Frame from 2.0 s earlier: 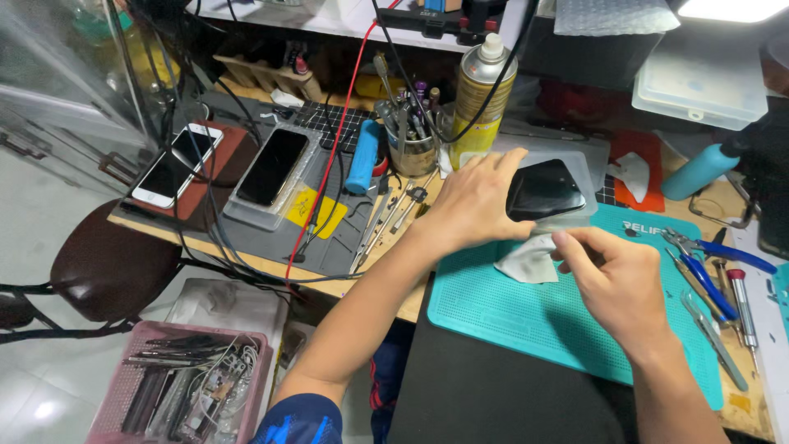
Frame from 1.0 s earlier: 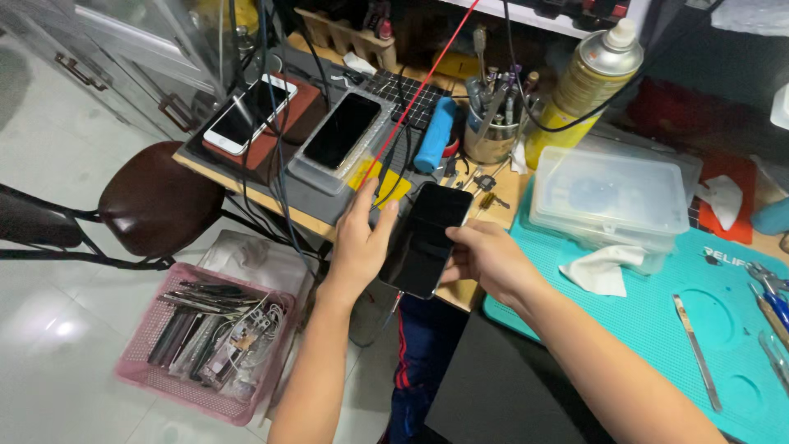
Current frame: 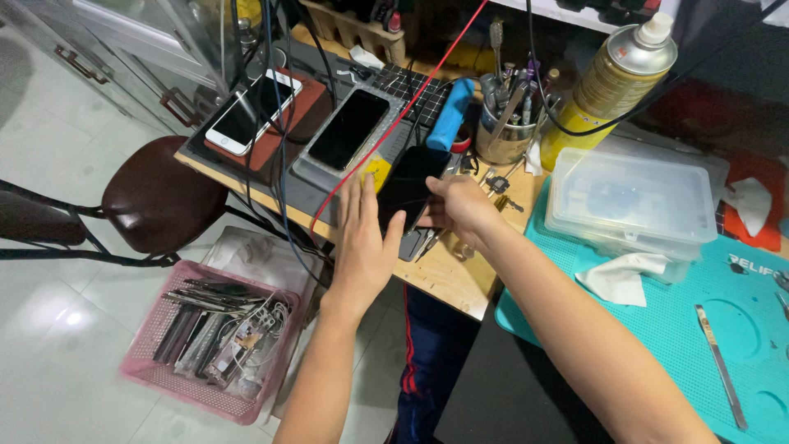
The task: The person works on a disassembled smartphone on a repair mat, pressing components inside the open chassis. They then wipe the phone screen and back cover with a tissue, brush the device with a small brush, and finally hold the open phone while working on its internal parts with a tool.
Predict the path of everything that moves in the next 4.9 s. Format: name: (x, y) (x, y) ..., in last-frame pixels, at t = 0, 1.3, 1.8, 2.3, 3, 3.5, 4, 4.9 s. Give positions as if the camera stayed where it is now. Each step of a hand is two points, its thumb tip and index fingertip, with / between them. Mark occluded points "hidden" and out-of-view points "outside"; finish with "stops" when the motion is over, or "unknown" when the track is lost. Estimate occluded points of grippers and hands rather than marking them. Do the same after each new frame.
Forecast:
gold-edged smartphone with loose screen: (349, 130) (362, 112) (593, 248) (650, 280) (614, 299) (607, 323) (608, 323) (612, 309)
white tissue: (620, 279) (592, 273) (735, 283) outside stops
left hand: (401, 211)/(366, 172) (385, 136)/(338, 90) (602, 301)/(599, 205) (703, 330)/(663, 251) (587, 286)/(582, 252) (577, 341)/(617, 266) (601, 294)/(600, 261) (599, 266)/(605, 258)
right hand: (420, 168)/(407, 184) (589, 276)/(609, 266) (779, 309)/outside (706, 339)/(707, 279) (641, 352)/(676, 267) (639, 365)/(639, 278) (667, 308)/(653, 260) (611, 319)/(614, 318)

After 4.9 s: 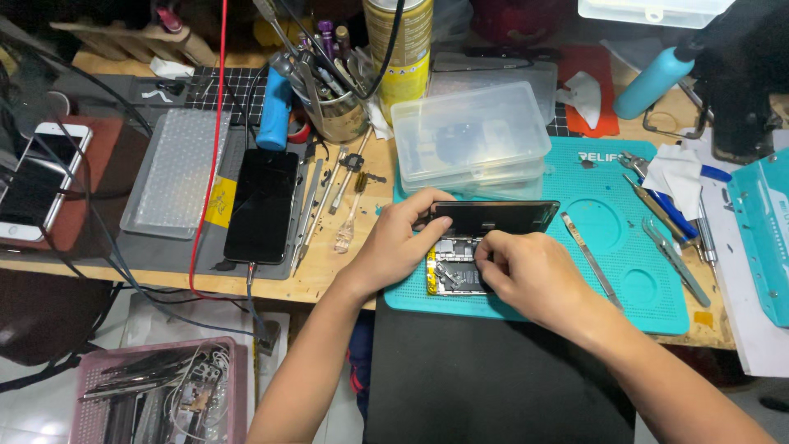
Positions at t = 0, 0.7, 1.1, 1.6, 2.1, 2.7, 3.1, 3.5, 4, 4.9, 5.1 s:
curved metal tweezers: (677, 263) (677, 263) (677, 263) (677, 263) (677, 263) (677, 263) (677, 263) (677, 263) (677, 263) (677, 263) (666, 243)
right hand: (481, 263)/(485, 261) (482, 261)/(482, 257) (497, 256)/(496, 245) (488, 258)/(504, 254) (484, 259)/(498, 254) (489, 267)/(502, 261) (485, 261)/(498, 254) (490, 264)/(501, 259) (488, 265)/(500, 258) (704, 243)/(707, 232) (687, 257)/(688, 245)

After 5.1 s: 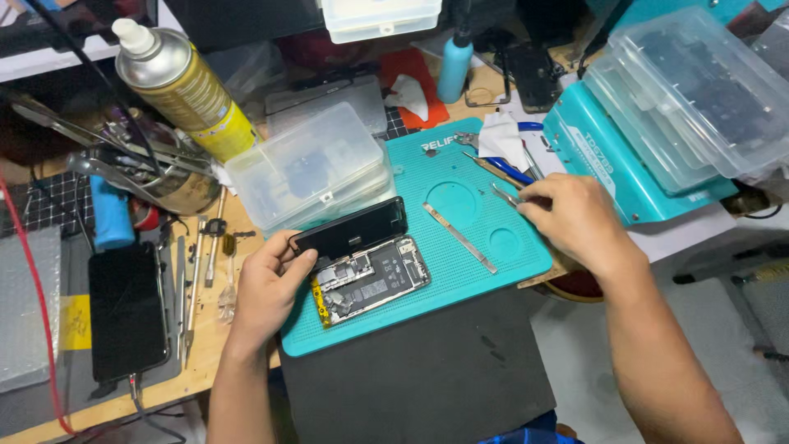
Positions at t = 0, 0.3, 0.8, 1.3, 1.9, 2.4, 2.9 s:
curved metal tweezers: (512, 199) (496, 200) (385, 263) (375, 272) (374, 272) (372, 277) (381, 271)
right hand: (524, 207)/(523, 195) (499, 210)/(495, 198) (384, 273)/(390, 263) (377, 276)/(383, 268) (377, 276)/(380, 269) (376, 285)/(382, 275) (386, 280)/(389, 269)

